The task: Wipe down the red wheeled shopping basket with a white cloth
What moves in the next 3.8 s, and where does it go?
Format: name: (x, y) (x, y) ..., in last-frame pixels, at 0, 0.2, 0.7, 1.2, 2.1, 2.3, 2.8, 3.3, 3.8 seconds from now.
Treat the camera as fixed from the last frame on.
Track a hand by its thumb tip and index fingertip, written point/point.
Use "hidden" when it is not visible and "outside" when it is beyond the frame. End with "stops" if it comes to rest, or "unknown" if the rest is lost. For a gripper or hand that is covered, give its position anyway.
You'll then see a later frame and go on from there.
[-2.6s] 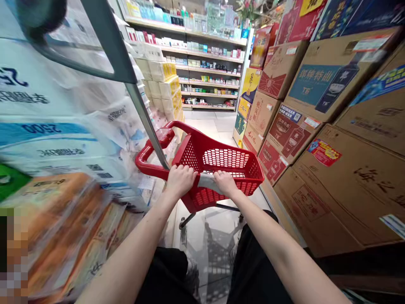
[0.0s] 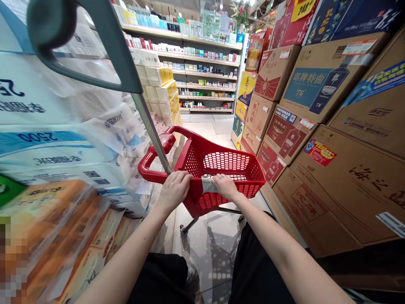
white cloth: (209, 184) (212, 185) (205, 186) (214, 184) (201, 187) (200, 186) (208, 187) (197, 185) (219, 185)
left hand: (189, 182)/(194, 178) (180, 180)/(181, 174) (179, 173)/(173, 168) (179, 174)/(177, 173) stops
right hand: (213, 182)/(214, 180) (215, 182)/(217, 181) (207, 181)/(211, 179) (219, 181)/(218, 178) (206, 188)/(205, 175) (204, 187)/(205, 177) (212, 188)/(210, 175) (201, 186)/(199, 175) (220, 185)/(222, 176)

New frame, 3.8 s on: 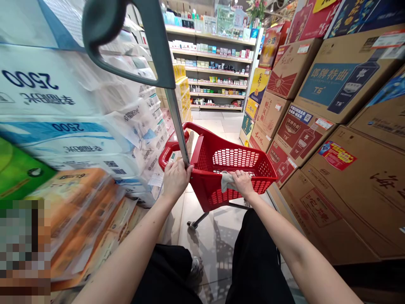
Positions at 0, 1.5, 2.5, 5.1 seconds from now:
white cloth: (227, 182) (205, 181) (193, 182) hidden
right hand: (229, 182)/(231, 173) (202, 168)/(206, 176) (191, 174)/(193, 173) unknown

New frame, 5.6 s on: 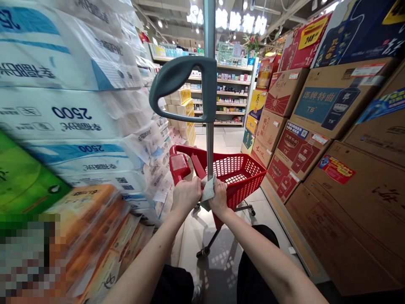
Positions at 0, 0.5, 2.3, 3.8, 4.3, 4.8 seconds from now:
red wheeled shopping basket: (218, 177) (217, 177) (219, 174) (219, 175) (220, 171) (223, 170)
white cloth: (208, 193) (211, 189) hidden (214, 187) hidden hidden
left hand: (200, 181)/(196, 186) (197, 184)/(197, 189) (203, 182)/(205, 177) (205, 183)/(206, 188) (216, 181)/(217, 183) (217, 179)/(218, 180)

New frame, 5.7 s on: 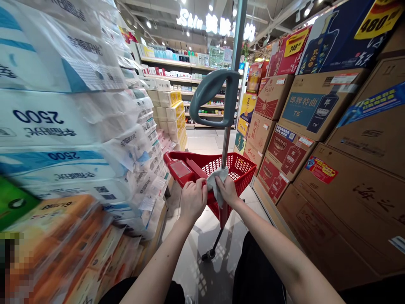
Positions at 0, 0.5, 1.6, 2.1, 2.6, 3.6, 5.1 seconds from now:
red wheeled shopping basket: (211, 177) (210, 177) (212, 176) (212, 175) (204, 175) (202, 177) (204, 181)
white cloth: (216, 183) (217, 163) (224, 184) (225, 181) (227, 178) (222, 189) (226, 193)
left hand: (206, 188)/(207, 183) (205, 189)/(205, 181) (214, 190)/(212, 197) (229, 186)/(225, 191) (212, 186)/(211, 182) (206, 184)/(206, 175) (203, 183)/(202, 176)
right hand: (218, 176)/(217, 178) (219, 158)/(219, 157) (222, 180)/(222, 184) unknown

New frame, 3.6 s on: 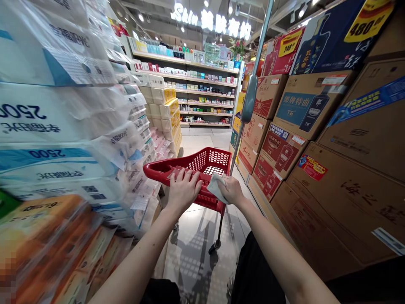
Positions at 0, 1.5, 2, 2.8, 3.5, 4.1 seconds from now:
white cloth: (216, 187) (220, 191) (212, 183) (213, 189) (218, 183) (210, 179)
left hand: (201, 182)/(200, 173) (198, 181)/(196, 174) (196, 183)/(191, 175) (198, 184)/(192, 176) (197, 183)/(193, 177) (196, 182)/(192, 173)
right hand: (218, 181)/(219, 186) (214, 179)/(220, 187) (208, 181)/(214, 181) (207, 175)/(210, 180) (197, 177)/(201, 180) (206, 177)/(209, 178)

